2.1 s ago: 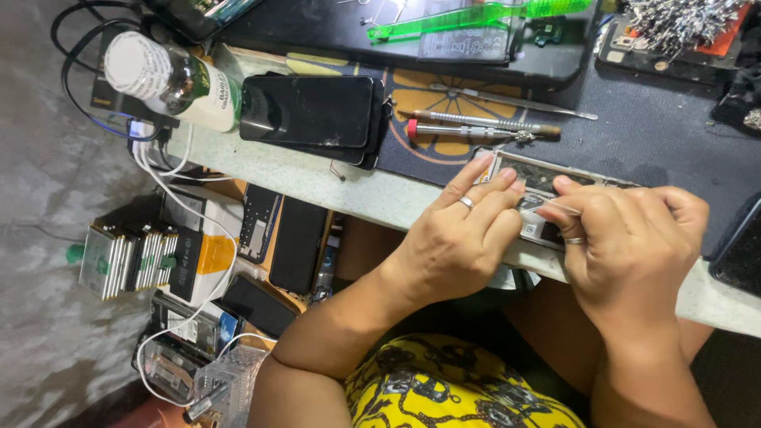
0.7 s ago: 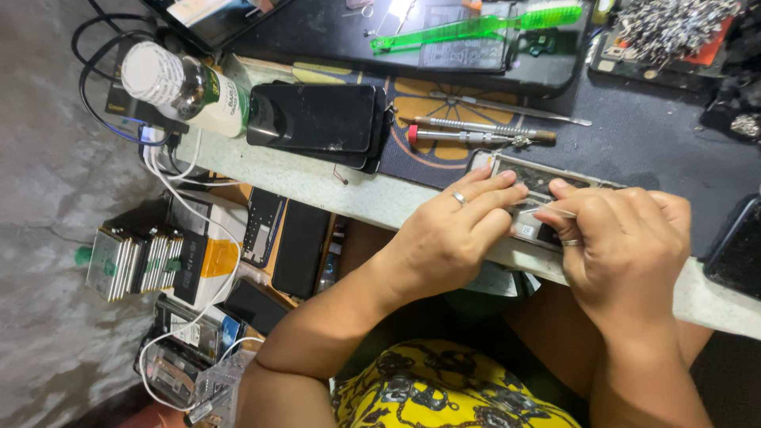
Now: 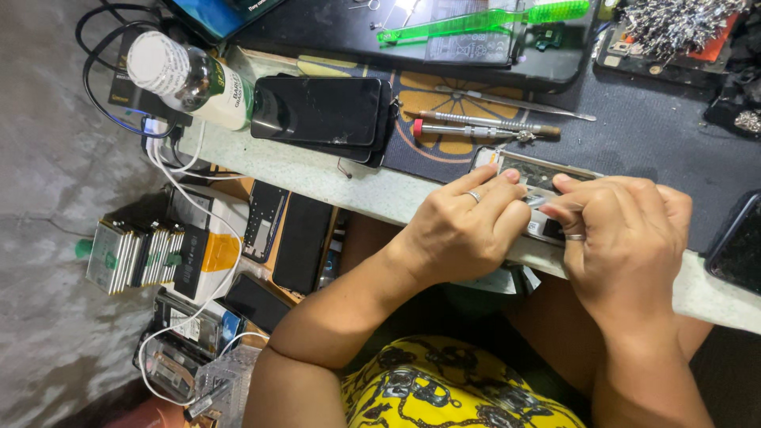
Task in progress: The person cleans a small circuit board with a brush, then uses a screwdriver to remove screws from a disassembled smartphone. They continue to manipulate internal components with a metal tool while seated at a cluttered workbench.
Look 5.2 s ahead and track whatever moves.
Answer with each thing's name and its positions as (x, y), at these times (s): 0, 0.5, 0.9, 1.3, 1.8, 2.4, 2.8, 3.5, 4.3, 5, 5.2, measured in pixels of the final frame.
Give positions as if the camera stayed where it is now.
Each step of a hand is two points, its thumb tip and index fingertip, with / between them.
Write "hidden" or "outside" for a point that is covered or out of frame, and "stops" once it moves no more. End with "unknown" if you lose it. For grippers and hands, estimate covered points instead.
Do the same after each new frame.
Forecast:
disassembled smartphone frame with screen: (559, 202) (555, 220) (549, 220) (560, 221) (546, 223) (548, 216) (545, 217) (544, 218) (547, 215) (577, 220) (563, 214)
left hand: (514, 219)/(512, 212) (528, 209)/(530, 200) (519, 185)/(515, 181) (519, 150)/(509, 150) (522, 161)/(514, 155) (534, 221)/(514, 200) (519, 189)/(517, 166) (530, 190)/(503, 180) (525, 188)/(520, 176) (517, 208)/(512, 195) (521, 200)/(523, 193)
right hand: (553, 201)/(567, 212) (554, 204)/(565, 209) (552, 195)/(568, 206) (602, 183)/(618, 186) (564, 196)/(570, 177) (566, 201)/(573, 207) (562, 195)/(577, 198) (555, 200)/(561, 194) (590, 205)/(569, 191) (645, 227)/(642, 218) (582, 229)/(604, 225)

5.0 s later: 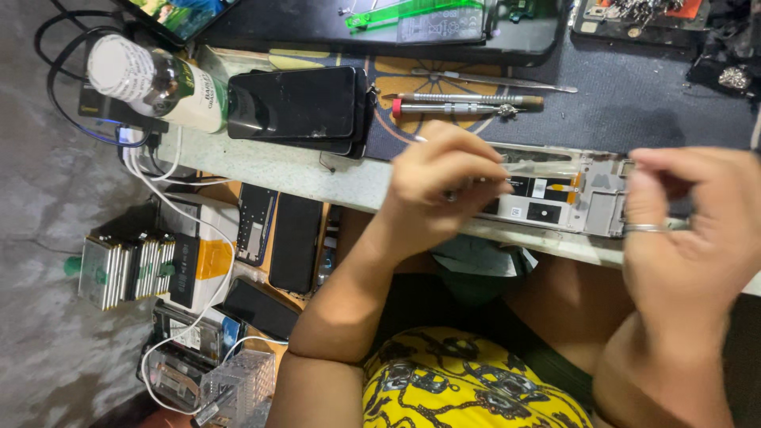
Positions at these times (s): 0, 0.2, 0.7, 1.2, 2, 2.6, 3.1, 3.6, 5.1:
disassembled smartphone frame with screen: (566, 194) (552, 189) (549, 180) (545, 179) (540, 182) (534, 182) (539, 184) (539, 186) (531, 163)
left hand: (504, 187)/(497, 174) (508, 178)/(509, 171) (500, 168)/(509, 158) (497, 166)/(505, 156) (516, 188)/(505, 165) (504, 189)/(501, 148) (422, 143)/(425, 141) (455, 180)/(449, 170) (491, 170)/(462, 148)
right hand: (637, 196)/(633, 187) (574, 204)/(596, 197) (580, 188)/(596, 192) (579, 191)/(598, 195) (523, 197)/(571, 154) (506, 221)/(509, 180) (516, 229)/(530, 176) (508, 229)/(528, 184) (525, 188)/(524, 153)

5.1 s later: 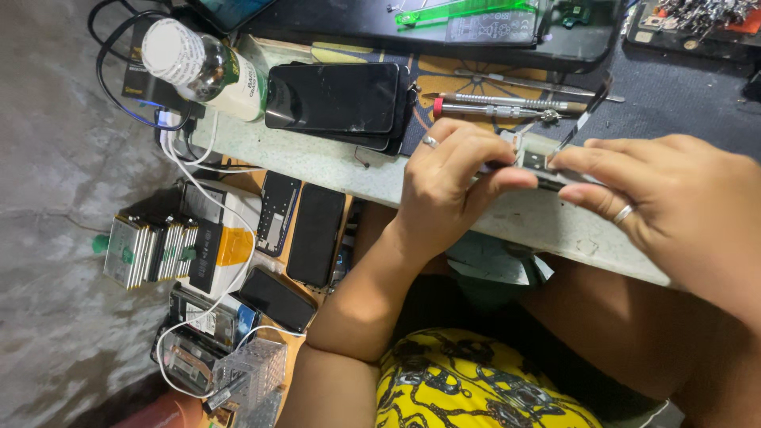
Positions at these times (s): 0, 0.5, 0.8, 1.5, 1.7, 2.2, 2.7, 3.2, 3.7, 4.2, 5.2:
disassembled smartphone frame with screen: (577, 172) (646, 140) (644, 120) (621, 145) (622, 153) (636, 174) (638, 174) (638, 173) (625, 137) (644, 129) (659, 135)
craft knife with ribbed metal handle: (511, 102) (511, 102) (511, 102) (511, 102) (511, 102) (511, 102) (517, 101) (523, 88) (457, 38) (455, 128) (532, 152)
left hand: (536, 177)/(508, 152) (555, 115)/(542, 105) (519, 104)/(546, 63) (459, 107)/(449, 100) (432, 82)/(420, 73) (472, 96)/(491, 79) (477, 98)/(476, 100) (479, 78)/(482, 73) (477, 92)/(456, 41) (491, 138)/(469, 111) (596, 141)/(575, 128)
right hand: (566, 197)/(567, 161) (733, 161)/(740, 132) (719, 144)/(742, 118) (680, 156)/(713, 147) (681, 167)/(705, 156) (745, 194)/(748, 196) (747, 208)/(755, 207) (753, 207)/(753, 209) (741, 143)/(755, 136) (718, 133)/(750, 139) (695, 141)/(710, 136)

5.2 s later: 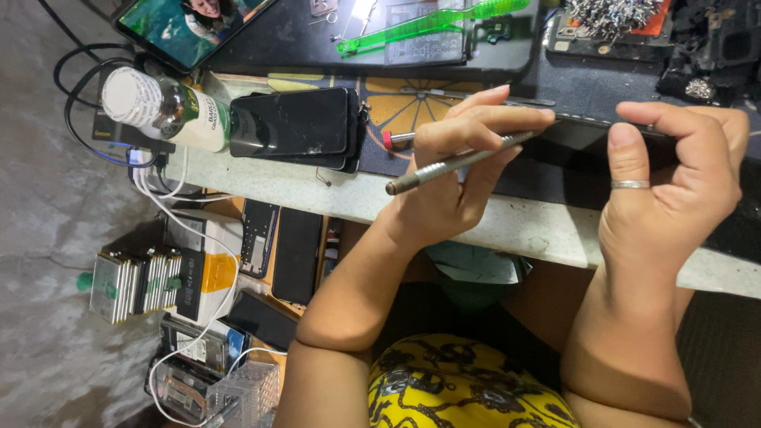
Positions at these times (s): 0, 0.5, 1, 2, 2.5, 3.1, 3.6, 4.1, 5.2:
disassembled smartphone frame with screen: (573, 137) (582, 138) (581, 139) (578, 137) (568, 138) (568, 140) (568, 141) (568, 140) (573, 153)
craft knife with ribbed metal handle: (458, 163) (454, 150) (457, 153) (465, 172) (478, 213) (475, 197) (477, 206) (476, 217) (491, 97)
left hand: (516, 148)/(489, 139) (516, 136)/(488, 130) (520, 140)/(489, 133) (527, 145)/(507, 148) (538, 173)/(517, 160) (527, 156)/(510, 150) (553, 157)/(519, 148) (554, 161)/(521, 162) (555, 133)/(525, 104)
right hand: (613, 138)/(625, 132) (612, 140)/(624, 134) (609, 144)/(618, 136) (610, 148)/(621, 143) (603, 151)/(617, 146) (599, 155)/(616, 150) (598, 159)/(615, 153) (597, 162)/(618, 157) (593, 164)/(614, 162)

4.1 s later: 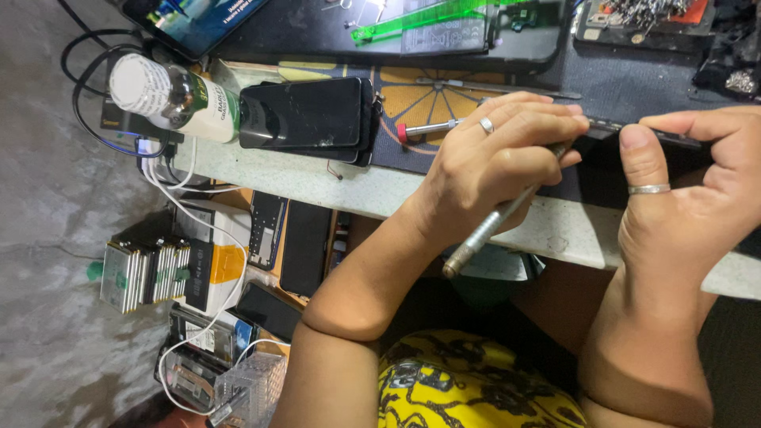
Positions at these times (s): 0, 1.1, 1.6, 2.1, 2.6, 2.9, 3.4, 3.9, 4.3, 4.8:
disassembled smartphone frame with screen: (597, 136) (602, 149) (598, 151) (593, 144) (594, 152) (597, 151) (609, 140) (597, 140) (591, 141) (596, 144)
craft knife with ribbed metal handle: (502, 216) (518, 88) (522, 73) (526, 258) (517, 129) (539, 61) (486, 180) (477, 218) (469, 230) (471, 174)
left hand: (584, 158)/(550, 159) (588, 128)/(558, 96) (595, 127)/(560, 96) (565, 170)/(541, 201) (583, 147)/(568, 123) (584, 133)/(562, 85) (585, 156)/(555, 152) (566, 167)/(522, 179) (554, 172)/(501, 190) (558, 153)/(532, 139)
right hand: (624, 159)/(647, 153) (620, 161)/(644, 159) (616, 162)/(642, 166) (617, 162)/(647, 164) (611, 165)/(633, 164) (614, 161)/(638, 163) (616, 132)/(647, 147) (618, 136)/(647, 149) (620, 134)/(652, 151) (625, 146)/(651, 154)

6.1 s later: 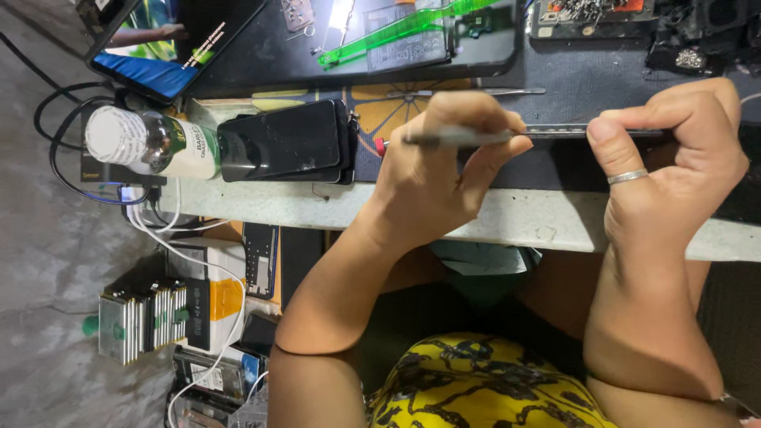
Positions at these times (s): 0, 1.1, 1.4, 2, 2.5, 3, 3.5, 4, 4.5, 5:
disassembled smartphone frame with screen: (556, 134) (563, 140) (548, 135) (533, 139) (535, 145) (543, 150) (564, 138) (553, 133) (539, 126) (532, 118)
craft knife with ribbed metal handle: (458, 138) (461, 253) (458, 250) (457, 245) (461, 243) (457, 245) (427, 199) (426, 175) (429, 170) (432, 176)
thin metal pry tool: (466, 92) (466, 92) (466, 92) (462, 89) (475, 98) (536, 84) (747, 128) (691, 145) (667, 149) (639, 161)
left hand: (526, 143)/(494, 116) (513, 172)/(512, 179) (524, 174)/(504, 181) (513, 176)/(503, 177) (504, 176)/(507, 173) (508, 175)/(507, 173) (512, 164)/(477, 148) (500, 161)/(480, 127) (505, 153)/(482, 124) (507, 153)/(478, 125)
right hand: (593, 144)/(614, 139) (712, 138)/(692, 153) (587, 89)/(593, 81) (528, 90)/(535, 83) (533, 95)/(532, 89) (586, 99)/(596, 88) (723, 139)/(733, 129) (598, 143)/(628, 137) (580, 150)/(592, 132) (554, 158)/(572, 130)

